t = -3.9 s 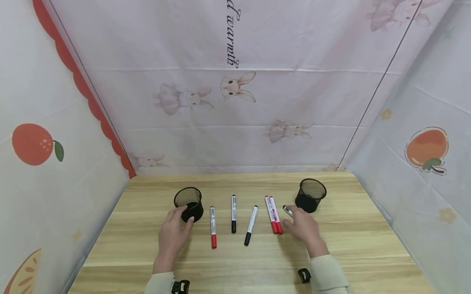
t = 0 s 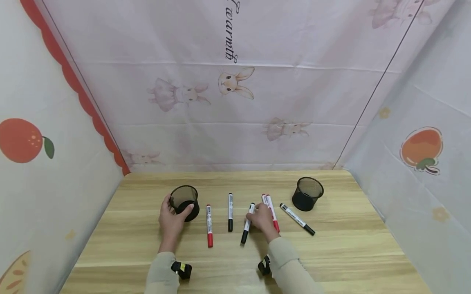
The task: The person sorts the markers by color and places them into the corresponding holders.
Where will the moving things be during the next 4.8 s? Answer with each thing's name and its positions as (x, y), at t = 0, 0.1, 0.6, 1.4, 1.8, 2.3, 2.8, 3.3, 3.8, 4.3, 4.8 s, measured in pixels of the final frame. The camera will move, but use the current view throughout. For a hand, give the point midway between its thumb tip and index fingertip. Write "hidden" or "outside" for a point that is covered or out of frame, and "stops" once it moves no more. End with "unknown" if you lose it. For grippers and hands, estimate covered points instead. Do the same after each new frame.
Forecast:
white marker with black cap: (248, 223) (247, 223) (243, 216) (233, 206) (228, 201) (219, 198) (215, 192) (211, 189) (206, 191) (202, 189) (196, 195)
right hand: (249, 211) (248, 211) (243, 204) (233, 198) (229, 195) (222, 193) (219, 188) (215, 186) (210, 190) (207, 186) (200, 190)

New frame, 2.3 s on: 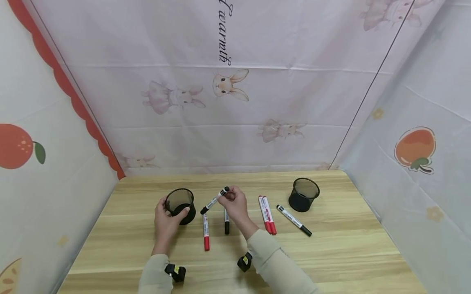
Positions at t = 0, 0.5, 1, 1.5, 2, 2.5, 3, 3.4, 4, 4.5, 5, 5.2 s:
white marker with black cap: (215, 200) (210, 194) (207, 191) (202, 194) (198, 192) (192, 198) (187, 202) (183, 205) stops
right hand: (217, 195) (214, 190) (210, 188) (205, 192) (202, 188) (196, 193) (192, 197) (193, 196) (193, 202) (199, 213) (207, 210) (209, 210)

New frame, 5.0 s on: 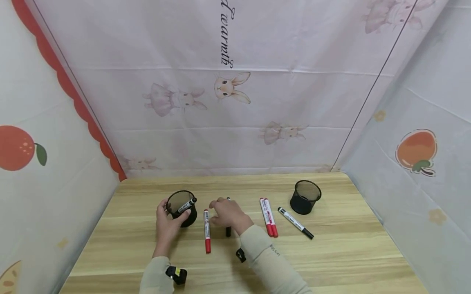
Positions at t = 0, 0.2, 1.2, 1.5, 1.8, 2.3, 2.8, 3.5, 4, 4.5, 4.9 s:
white marker with black cap: (228, 229) (228, 229) (228, 216) (229, 216) (228, 215) (223, 214) (222, 212) (217, 206) (213, 202) (209, 198) (205, 197)
right hand: (208, 213) (211, 213) (223, 214) (223, 213) (222, 211) (217, 211) (218, 206) (214, 203) (211, 197) (209, 194) (206, 194)

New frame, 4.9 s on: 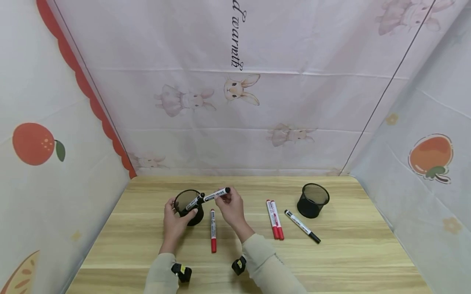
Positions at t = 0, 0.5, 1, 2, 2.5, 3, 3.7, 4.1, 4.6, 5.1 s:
white marker with black cap: (213, 197) (207, 198) (204, 199) (200, 202) (194, 204) stops
right hand: (214, 194) (209, 193) (208, 195) (205, 197) (202, 196) (204, 196) (205, 213) (209, 222) (220, 219) (233, 215)

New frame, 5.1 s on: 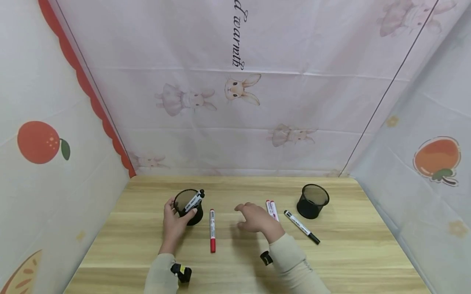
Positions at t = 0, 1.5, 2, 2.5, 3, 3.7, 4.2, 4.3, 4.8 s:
white marker with black cap: (302, 227) hidden hidden (294, 219) (293, 219) (295, 216) (290, 223) (287, 222) (278, 219)
right hand: (233, 217) (272, 217) (280, 219) (289, 221) (291, 218) (292, 215) (283, 217) (280, 216) (270, 210)

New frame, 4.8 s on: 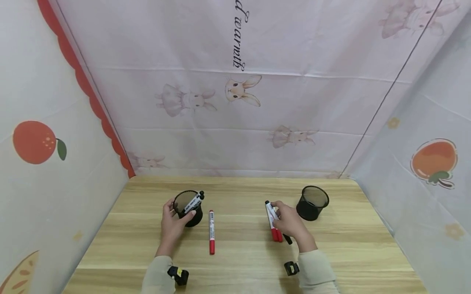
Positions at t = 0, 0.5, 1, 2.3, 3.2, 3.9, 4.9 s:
white marker with black cap: (277, 220) (267, 217) (258, 215) (237, 204) (225, 201) (215, 200) (207, 201)
right hand: (269, 212) (262, 210) (255, 209) (237, 199) (227, 197) (218, 195) (213, 196)

